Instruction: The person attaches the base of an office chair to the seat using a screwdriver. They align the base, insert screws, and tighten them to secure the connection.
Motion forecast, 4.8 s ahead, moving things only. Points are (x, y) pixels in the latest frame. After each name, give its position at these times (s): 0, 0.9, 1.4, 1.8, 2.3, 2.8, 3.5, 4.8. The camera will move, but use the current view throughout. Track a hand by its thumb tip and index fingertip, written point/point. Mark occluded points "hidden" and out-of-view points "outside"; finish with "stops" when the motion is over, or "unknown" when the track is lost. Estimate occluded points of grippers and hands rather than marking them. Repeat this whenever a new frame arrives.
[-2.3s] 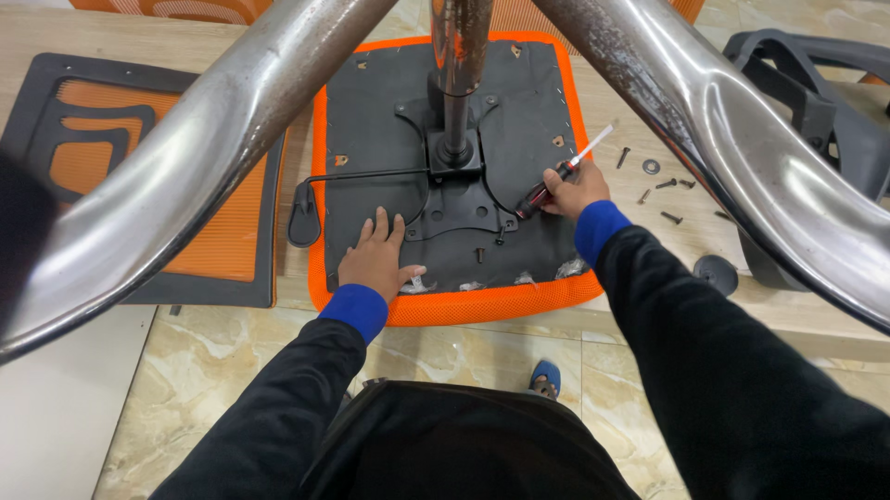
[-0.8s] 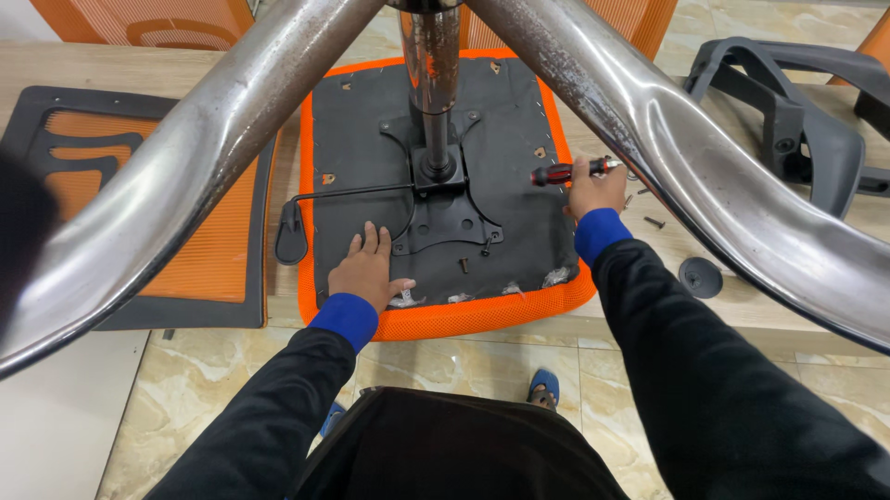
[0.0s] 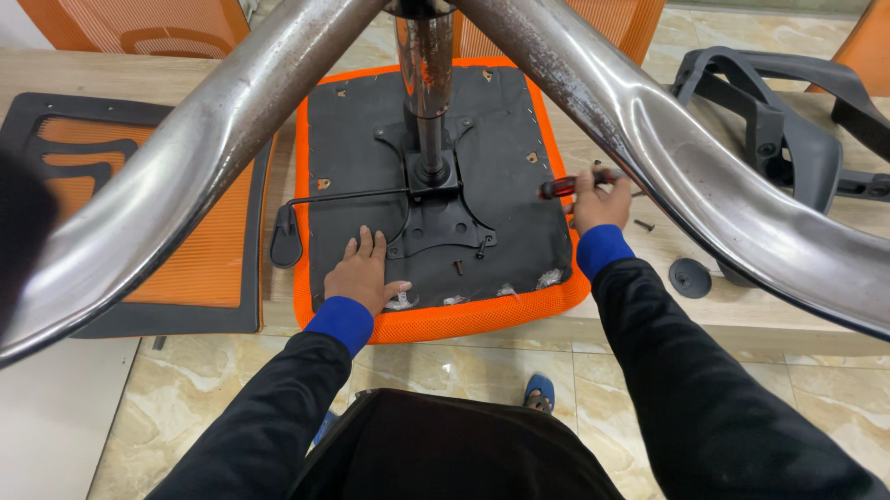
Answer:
screwdriver with red and black handle: (590, 182) (533, 219) (533, 219) (533, 219) (533, 219) (533, 219) (533, 219) (560, 200)
small dark screw: (480, 251) (480, 251) (480, 251) (479, 255) (485, 246) (490, 237) stops
right hand: (578, 170)/(591, 171) (502, 243)/(524, 215) (501, 242)/(508, 230) (479, 265)/(485, 247) (492, 239)/(489, 233) (498, 239)/(495, 236) (493, 231)/(494, 231) (542, 205)/(554, 180)

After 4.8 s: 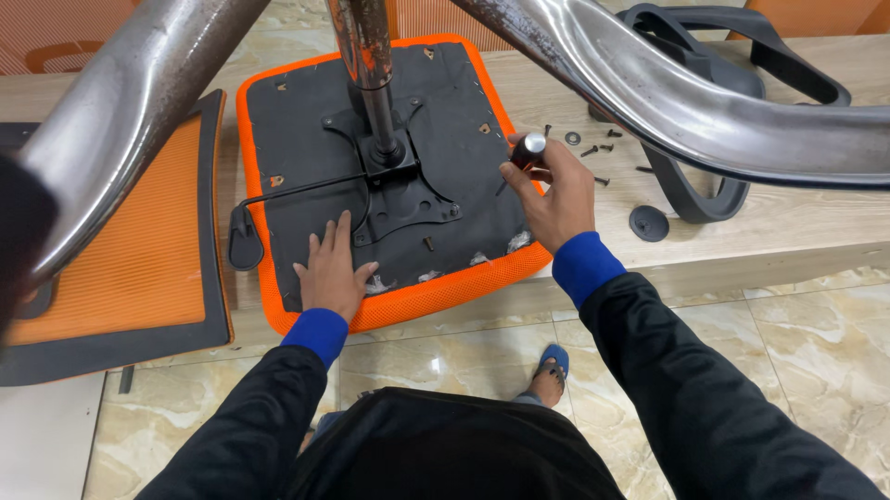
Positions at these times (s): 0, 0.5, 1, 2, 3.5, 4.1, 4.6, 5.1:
screwdriver with red and black handle: (521, 161) (490, 154) (479, 161) (472, 159) (475, 158) (481, 175) (488, 168) (492, 167)
left hand: (374, 268)/(343, 216) (452, 238)/(427, 196) (466, 221)/(453, 191) (451, 235)/(435, 203) (418, 316)/(358, 244) stops
right hand: (505, 167)/(513, 142) (476, 162)/(502, 104) (469, 173)/(484, 123) (469, 167)/(467, 116) (466, 164)/(470, 114) (476, 177)/(479, 125) (478, 172)/(482, 121) (483, 171)/(487, 120)

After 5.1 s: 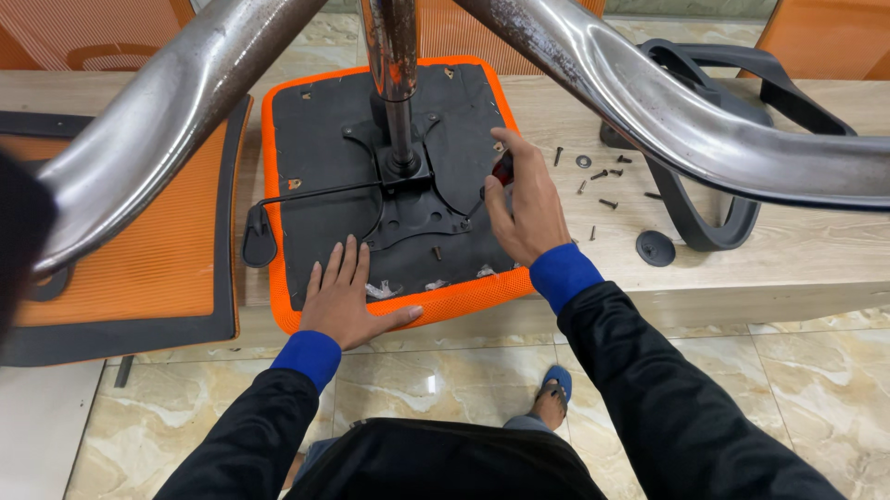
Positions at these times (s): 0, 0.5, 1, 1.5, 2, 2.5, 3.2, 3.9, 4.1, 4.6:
screwdriver with red and black handle: (498, 176) (490, 179) (484, 166) (488, 176) (484, 181) (491, 172) (491, 193) stops
right hand: (489, 180)/(495, 132) (490, 180)/(492, 129) (476, 174)/(482, 124) (483, 181)/(488, 135) (475, 182)/(478, 142) (478, 172)/(490, 132) (484, 194)/(496, 152) stops

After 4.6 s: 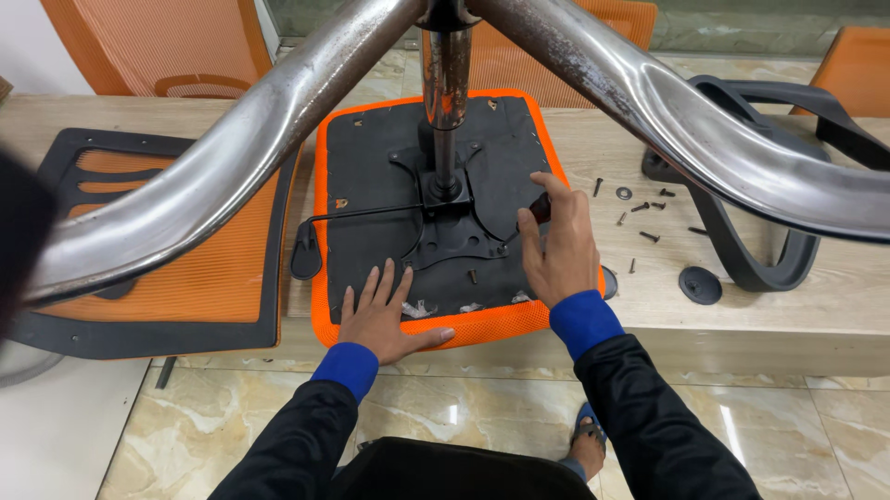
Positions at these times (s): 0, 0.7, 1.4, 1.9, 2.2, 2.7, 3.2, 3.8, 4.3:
right hand: (525, 217)/(537, 176) (543, 224)/(558, 180) (530, 206)/(543, 155) (539, 211)/(554, 173) (535, 223)/(545, 176) (530, 224)/(543, 184) (532, 217)/(538, 178) (514, 232)/(533, 200) (523, 229)/(540, 192)

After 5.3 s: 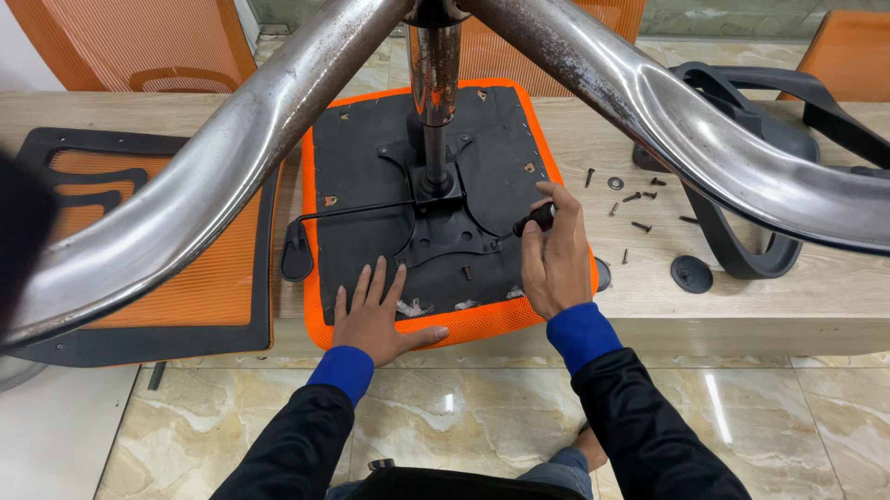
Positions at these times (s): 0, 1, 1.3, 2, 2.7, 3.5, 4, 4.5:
right hand: (529, 222)/(543, 184) (531, 229)/(550, 191) (546, 235)/(569, 199) (520, 227)/(538, 190) (526, 226)/(545, 196) (534, 224)/(553, 192) (543, 229)/(572, 189) (534, 209)/(552, 171)

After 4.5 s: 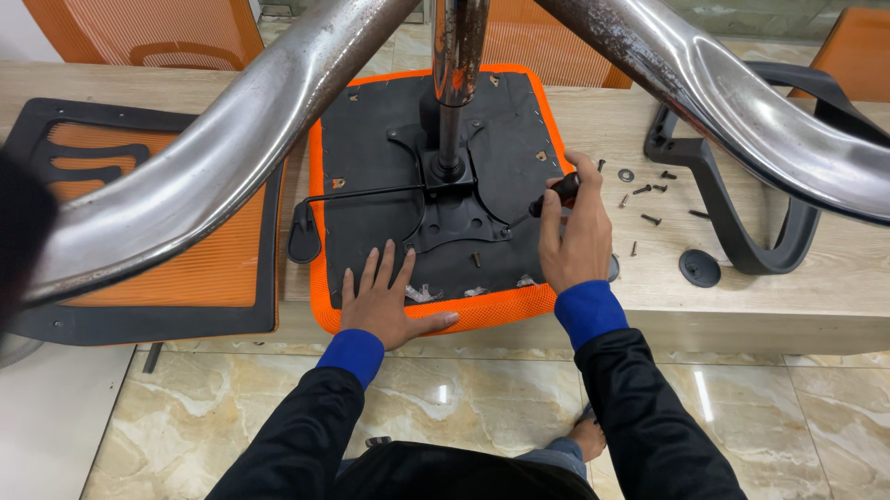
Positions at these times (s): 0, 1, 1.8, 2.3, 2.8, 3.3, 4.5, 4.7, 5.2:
right hand: (551, 194)/(571, 156) (558, 195)/(585, 162) (547, 196)/(577, 158) (548, 209)/(570, 167) (553, 214)/(579, 173) (544, 211)/(570, 172) (547, 190)/(566, 171) (553, 189)/(566, 162) (534, 193)/(549, 167)

